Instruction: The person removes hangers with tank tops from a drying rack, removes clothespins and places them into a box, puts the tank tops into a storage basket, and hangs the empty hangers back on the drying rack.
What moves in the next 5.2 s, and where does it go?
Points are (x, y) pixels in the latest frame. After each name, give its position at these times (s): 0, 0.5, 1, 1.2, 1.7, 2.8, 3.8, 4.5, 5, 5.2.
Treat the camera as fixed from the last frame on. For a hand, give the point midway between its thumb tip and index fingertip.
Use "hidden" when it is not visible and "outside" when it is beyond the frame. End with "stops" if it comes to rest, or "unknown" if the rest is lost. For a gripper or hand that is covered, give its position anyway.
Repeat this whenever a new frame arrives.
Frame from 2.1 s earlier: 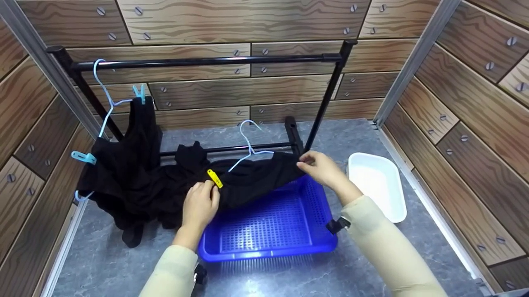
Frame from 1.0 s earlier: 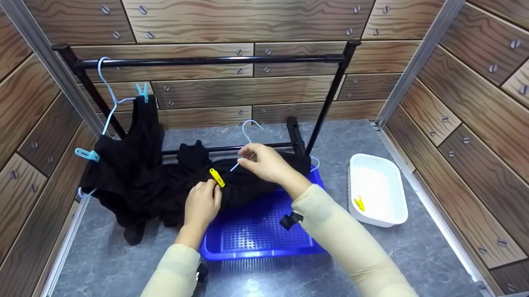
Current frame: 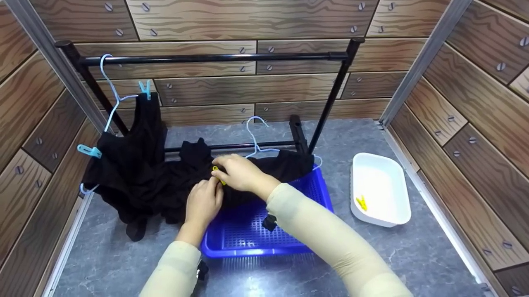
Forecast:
yellow clothespin: (217, 172) (217, 172) (217, 171) (219, 173) (221, 173) (224, 165) (268, 147) (318, 139) (354, 145) (368, 152)
black tank top: (243, 193) (242, 194) (242, 196) (242, 196) (259, 173) (265, 172) (245, 179) stops
right hand: (223, 171) (224, 177) (226, 176) (226, 175) (227, 172) (231, 165) (274, 149) (325, 141) (361, 146) (372, 151)

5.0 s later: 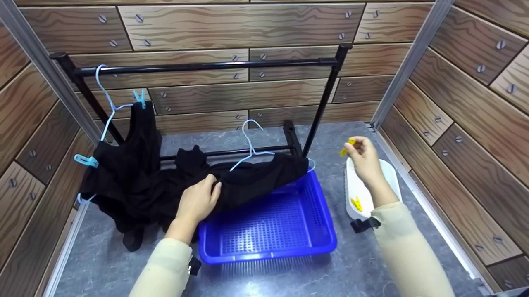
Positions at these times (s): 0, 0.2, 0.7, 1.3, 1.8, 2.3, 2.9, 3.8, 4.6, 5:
yellow clothespin: (347, 147) (360, 153) (369, 165) (370, 179) (367, 196) (363, 196) (360, 190) stops
right hand: (353, 147) (365, 152) (374, 164) (375, 177) (369, 192) (371, 191) (367, 182) (340, 177) (322, 179) (320, 180)

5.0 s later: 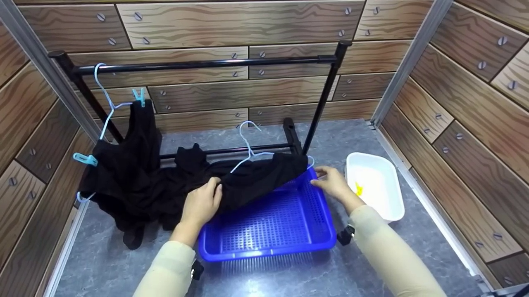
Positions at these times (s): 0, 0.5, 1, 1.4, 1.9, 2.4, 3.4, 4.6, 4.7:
light blue wire hanger: (250, 157) (257, 159) (261, 160) (263, 161) (261, 163) (257, 160) (239, 148) (238, 142) (238, 142)
black tank top: (243, 182) (244, 182) (245, 183) (247, 182) (246, 182) (246, 179) (245, 171) stops
left hand: (229, 186) (229, 189) (232, 190) (238, 188) (237, 184) (241, 177) (227, 164) (232, 166) (233, 165)
right hand: (319, 178) (318, 175) (324, 164) (297, 160) (292, 164) (289, 163) (308, 155) stops

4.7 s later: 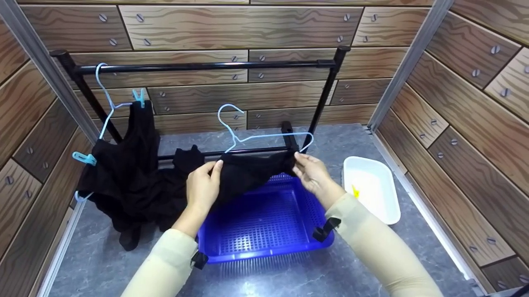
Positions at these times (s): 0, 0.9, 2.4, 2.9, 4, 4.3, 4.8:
light blue wire hanger: (237, 144) (254, 156) (275, 178) (285, 176) (301, 170) (302, 170) (307, 167)
black tank top: (242, 172) (246, 177) (252, 183) (250, 183) (247, 183) stops
left hand: (231, 167) (242, 174) (255, 184) (250, 187) (249, 192) (249, 191) (243, 188)
right hand: (303, 157) (303, 167) (280, 173) (290, 167) (308, 156) (310, 155) (318, 152)

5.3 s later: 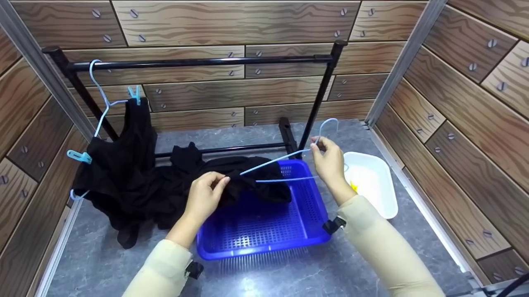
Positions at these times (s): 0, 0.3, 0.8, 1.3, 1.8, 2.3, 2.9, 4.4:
light blue wire hanger: (306, 163) (300, 167) (298, 173) (307, 166) (305, 164) (296, 167) (284, 170) (269, 165)
black tank top: (241, 180) (241, 181) (241, 181) (241, 182) (245, 194) stops
left hand: (237, 182) (239, 179) (232, 176) (227, 177) (232, 181) (243, 176) (246, 181) (235, 183)
right hand: (318, 146) (308, 152) (302, 156) (316, 148) (315, 145) (301, 150) (284, 153) (309, 102)

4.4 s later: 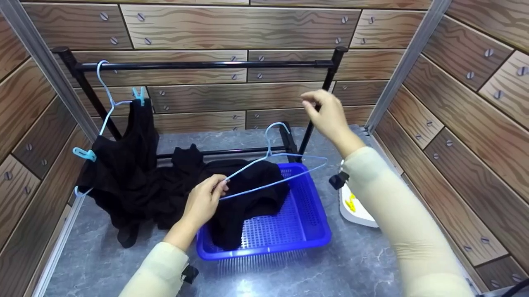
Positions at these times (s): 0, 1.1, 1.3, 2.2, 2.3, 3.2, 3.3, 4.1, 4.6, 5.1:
light blue wire hanger: (269, 167) (266, 160) (264, 159) (249, 126) (250, 122) (273, 94) (277, 95) (289, 106) (285, 114) (285, 114)
left hand: (236, 185) (233, 180) (232, 180) (219, 155) (221, 151) (254, 130) (261, 131) (278, 142) (269, 145) (251, 145)
right hand: (309, 106) (319, 78) stops

